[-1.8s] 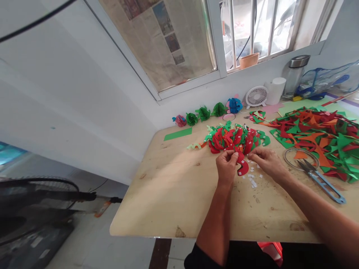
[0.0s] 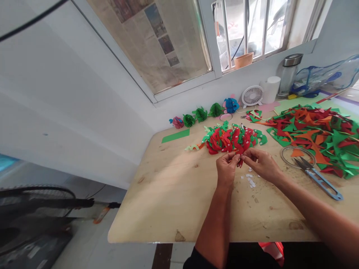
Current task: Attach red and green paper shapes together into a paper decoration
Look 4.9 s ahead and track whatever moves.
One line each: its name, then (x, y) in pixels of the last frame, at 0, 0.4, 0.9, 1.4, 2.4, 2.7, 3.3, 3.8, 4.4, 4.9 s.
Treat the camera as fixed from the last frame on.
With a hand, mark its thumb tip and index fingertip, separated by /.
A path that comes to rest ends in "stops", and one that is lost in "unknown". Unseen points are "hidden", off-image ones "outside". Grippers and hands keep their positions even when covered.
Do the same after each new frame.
red and orange folded paper decoration: (240, 160) (242, 161) (242, 161) (242, 161) (241, 161) (241, 160) (241, 161) (239, 160) (239, 160) (232, 156)
left hand: (241, 154)/(240, 156) (243, 155)/(242, 158) (243, 154)/(244, 157) (244, 155)/(243, 157) (242, 155)/(242, 157) (242, 155)/(242, 157) (242, 154)/(242, 156) (238, 153)/(238, 154) (239, 153)/(238, 155) (229, 151)/(227, 151)

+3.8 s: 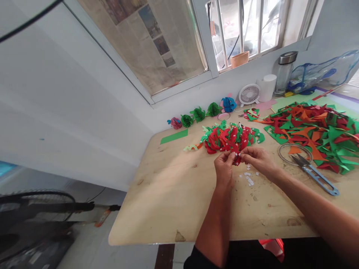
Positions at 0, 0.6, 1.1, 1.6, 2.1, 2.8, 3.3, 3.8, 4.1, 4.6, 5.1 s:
red and orange folded paper decoration: (237, 158) (237, 158) (230, 155) (238, 155) (244, 155) (245, 152) (244, 153) (243, 152) (245, 151) (244, 152) (242, 152)
left hand: (236, 152)/(236, 153) (237, 152)/(236, 153) (226, 150)/(225, 150) (236, 152)/(236, 152) (241, 154)/(242, 155) (242, 156)/(243, 151) stops
right hand: (240, 156)/(241, 160) (242, 159)/(241, 160) (240, 162)/(241, 163) (241, 155)/(242, 156) (247, 149)/(247, 148) stops

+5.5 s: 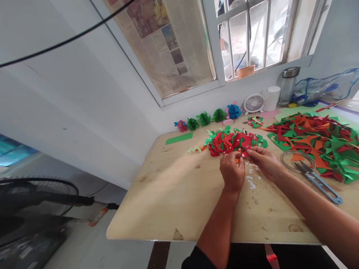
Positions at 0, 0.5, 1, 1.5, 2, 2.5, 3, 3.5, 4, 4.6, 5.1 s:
left hand: (240, 158)/(242, 155) (241, 161)/(242, 163) (241, 158)/(243, 160) (245, 157)/(242, 156) (241, 155)/(240, 156) (242, 156)/(242, 157) (240, 157)/(240, 157) (239, 157)/(239, 158) (243, 157)/(244, 153) (241, 157)/(244, 155) (238, 155)/(241, 154)
right hand: (247, 151)/(249, 152) (244, 153)/(246, 154) (247, 153)/(249, 151) (248, 152)/(250, 150) (247, 150)/(248, 149) (245, 155)/(242, 154) (246, 155)/(242, 152) (243, 159)/(241, 158) (245, 157)/(245, 158) stops

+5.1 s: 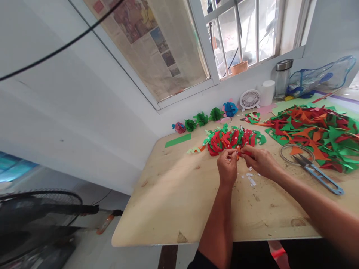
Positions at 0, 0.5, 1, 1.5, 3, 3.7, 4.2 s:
left hand: (236, 153)/(239, 152) (229, 155)/(233, 156) (241, 154)/(240, 152) (235, 150)/(233, 150) (228, 150)/(228, 151) (235, 152)/(235, 148) (237, 154)/(237, 147)
right hand: (242, 156)/(243, 158) (241, 155)/(242, 157) (243, 155)/(243, 156) (241, 154)/(235, 151) (244, 150)/(245, 158) (244, 153)/(249, 159) (243, 154)/(247, 160)

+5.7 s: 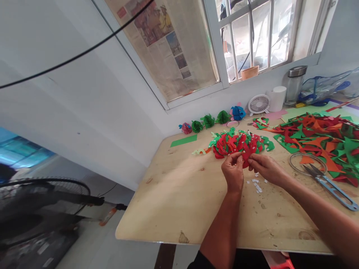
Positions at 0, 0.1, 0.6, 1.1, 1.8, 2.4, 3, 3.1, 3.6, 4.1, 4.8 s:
red and orange folded paper decoration: (245, 159) (244, 159) (232, 159) (236, 160) (238, 160) (240, 160) (240, 159) (241, 160) (240, 159) (240, 159) (243, 160)
red paper shape with white tape squares: hidden hidden (253, 151) (253, 151) (253, 156) (254, 153) (248, 156) (248, 156) (247, 158) (246, 162) (248, 158)
left hand: (242, 156)/(241, 153) (239, 156)/(238, 153) (228, 155)/(224, 152) (233, 156)/(229, 154) (237, 156)/(233, 154) (237, 156)/(234, 154) (239, 156)/(236, 155) (239, 156)/(236, 155) (239, 156)/(235, 154) (238, 157)/(235, 153) (242, 157)/(240, 153)
right hand: (248, 162)/(251, 169) (248, 161)/(250, 169) (256, 156)/(252, 157) (253, 158)/(248, 156) (256, 157)/(254, 154) (258, 154)/(255, 150) (252, 153)/(252, 149) (251, 154)/(252, 149) (248, 156)/(250, 152) (247, 162)/(248, 162) (248, 158)/(252, 163)

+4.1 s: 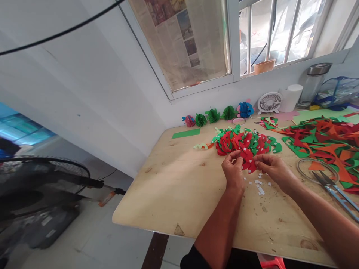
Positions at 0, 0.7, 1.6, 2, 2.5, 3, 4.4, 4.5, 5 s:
red and orange folded paper decoration: (245, 159) (248, 160) (249, 162) (249, 162) stops
left hand: (243, 157)/(240, 152) (247, 157)/(246, 152) (248, 159)/(248, 152) (249, 158)/(249, 152) (249, 159)/(251, 152) (250, 159)/(252, 153) (250, 160)/(254, 153) (249, 160)/(253, 153) (251, 160)/(255, 156)
right hand: (253, 163)/(253, 162) (254, 159)/(258, 165) stops

